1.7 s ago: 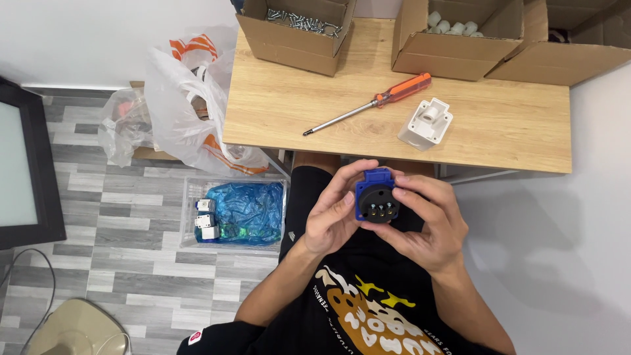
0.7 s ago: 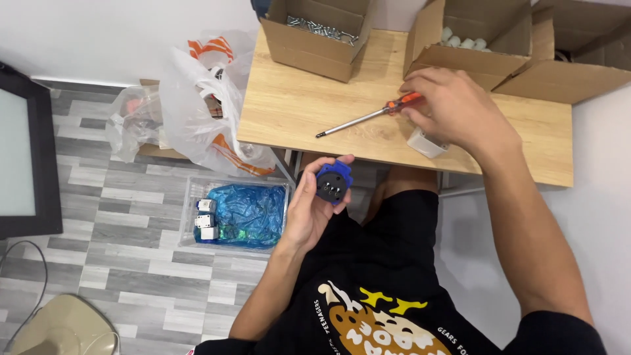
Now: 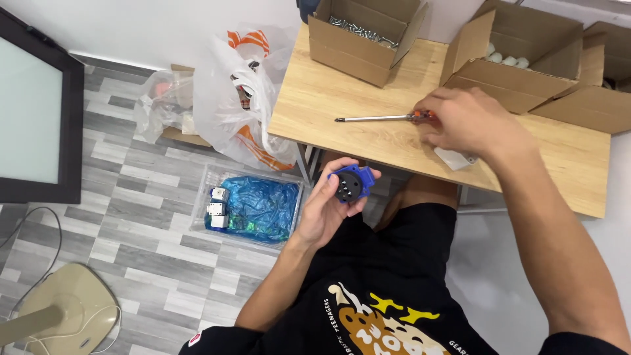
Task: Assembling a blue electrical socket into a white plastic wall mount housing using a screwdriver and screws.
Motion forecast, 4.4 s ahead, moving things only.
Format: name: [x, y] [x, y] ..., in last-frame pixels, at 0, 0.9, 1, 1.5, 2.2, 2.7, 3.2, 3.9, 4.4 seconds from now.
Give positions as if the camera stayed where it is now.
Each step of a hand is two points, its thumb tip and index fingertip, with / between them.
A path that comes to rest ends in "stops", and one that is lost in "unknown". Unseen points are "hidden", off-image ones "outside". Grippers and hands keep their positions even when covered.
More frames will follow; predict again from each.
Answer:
blue socket with black back: [352, 184] [346, 188] [347, 188] [347, 190] [354, 181] [358, 175] [361, 179] [364, 182] [353, 171]
orange-handled screwdriver: [406, 117] [434, 224] [431, 227] [431, 232] [420, 239] [423, 237] [424, 238] [409, 251] [429, 258]
left hand: [337, 178]/[354, 166] [336, 177]/[349, 173] [340, 178]/[351, 172] [344, 181]/[355, 179] [352, 168]/[363, 173] [351, 153]/[366, 163] [357, 155]/[369, 168] [359, 160]/[372, 171] [348, 152]/[362, 161]
right hand: [425, 127]/[420, 118] [449, 240]/[455, 227] [445, 242]/[450, 232] [445, 246]/[450, 237] [442, 258]/[435, 239] [431, 261]/[439, 244] [431, 257]/[439, 246] [428, 263]/[419, 260] [450, 271]/[434, 260]

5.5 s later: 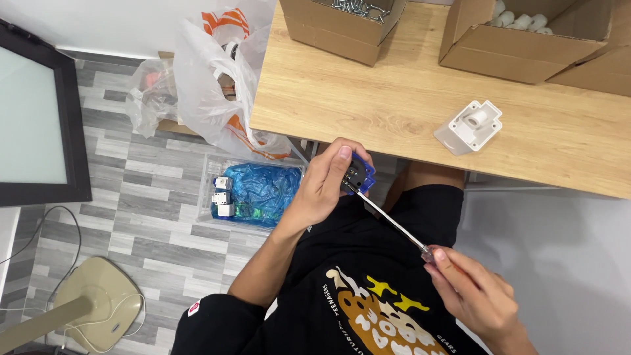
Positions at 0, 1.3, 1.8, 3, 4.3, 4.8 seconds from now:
blue socket with black back: [358, 175] [333, 149] [361, 168] [373, 198] [402, 177] [399, 191]
orange-handled screwdriver: [421, 247] [405, 158] [369, 106] [372, 110] stops
left hand: [348, 149]/[368, 162] [313, 147]/[337, 128] [337, 172]/[353, 142] [367, 231]/[341, 201] [419, 197]/[418, 159] [420, 155]/[417, 160]
right hand: [430, 263]/[438, 251] [415, 174]/[413, 161] [384, 131]/[375, 112] [385, 220]/[394, 204] [420, 183]/[418, 161] [420, 201]/[412, 180]

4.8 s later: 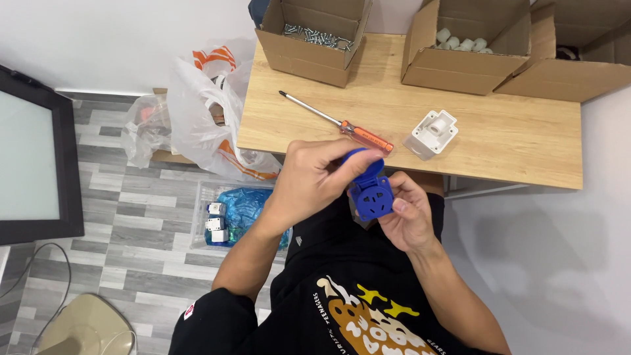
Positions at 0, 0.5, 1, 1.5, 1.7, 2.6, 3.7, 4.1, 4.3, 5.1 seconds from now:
blue socket with black back: [371, 192] [393, 183] [393, 159] [417, 73] outside hidden hidden hidden hidden hidden
empty white plastic housing: [432, 135] [432, 135] [432, 135] [432, 135] [432, 135] [432, 135] [391, 168] [404, 166] [402, 167] [402, 156]
left hand: [378, 155]/[377, 160] [397, 217]/[400, 157] [396, 167]/[407, 154] [402, 78]/[403, 56] outside [331, 175]/[330, 174] [394, 196]/[392, 144] [388, 197]/[387, 133] [393, 190]/[393, 134] [396, 194]/[389, 126]
right hand: [393, 203]/[385, 185] [413, 195]/[417, 174] [400, 175]/[414, 149] [404, 198]/[399, 198] [379, 216]/[371, 215] [423, 171]/[459, 137] [408, 221]/[414, 141] [406, 194]/[429, 141] [402, 197]/[430, 152] [389, 175]/[412, 131]

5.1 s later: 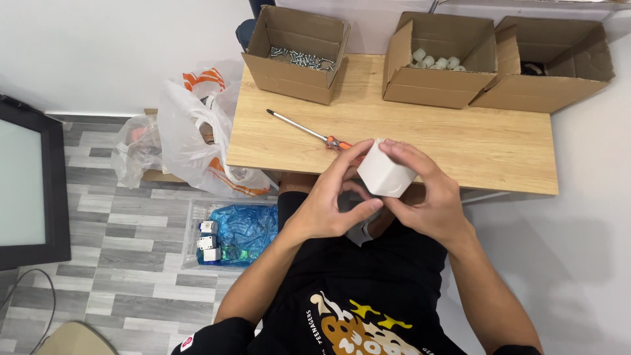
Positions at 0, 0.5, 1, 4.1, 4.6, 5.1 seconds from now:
empty white plastic housing: [385, 170] [375, 163] [370, 160] hidden hidden hidden
assembled white housing with blue socket: [207, 227] [207, 227] [207, 227] [207, 227] [209, 236] [227, 217]
left hand: [381, 206]/[372, 142] [371, 191]/[363, 139] [366, 184]/[366, 155] [246, 234]/[238, 233] [226, 228]/[213, 229] [234, 217]/[221, 215]
right hand: [374, 189]/[393, 146] [372, 209]/[402, 142] [355, 192]/[378, 137] unknown

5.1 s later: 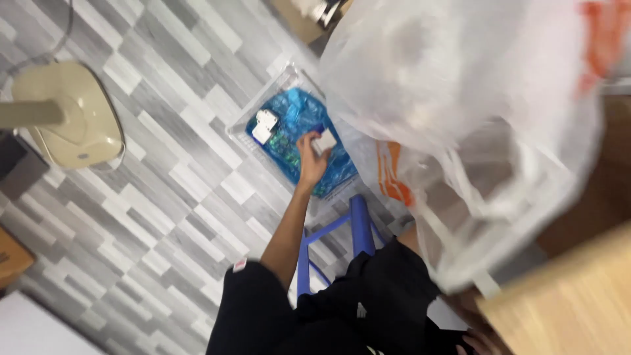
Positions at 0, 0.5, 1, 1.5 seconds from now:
assembled white housing with blue socket: [322, 142] outside outside outside
left hand: [328, 148]/[317, 133] outside/[579, 337] outside outside
right hand: [456, 342]/[457, 337] outside outside outside

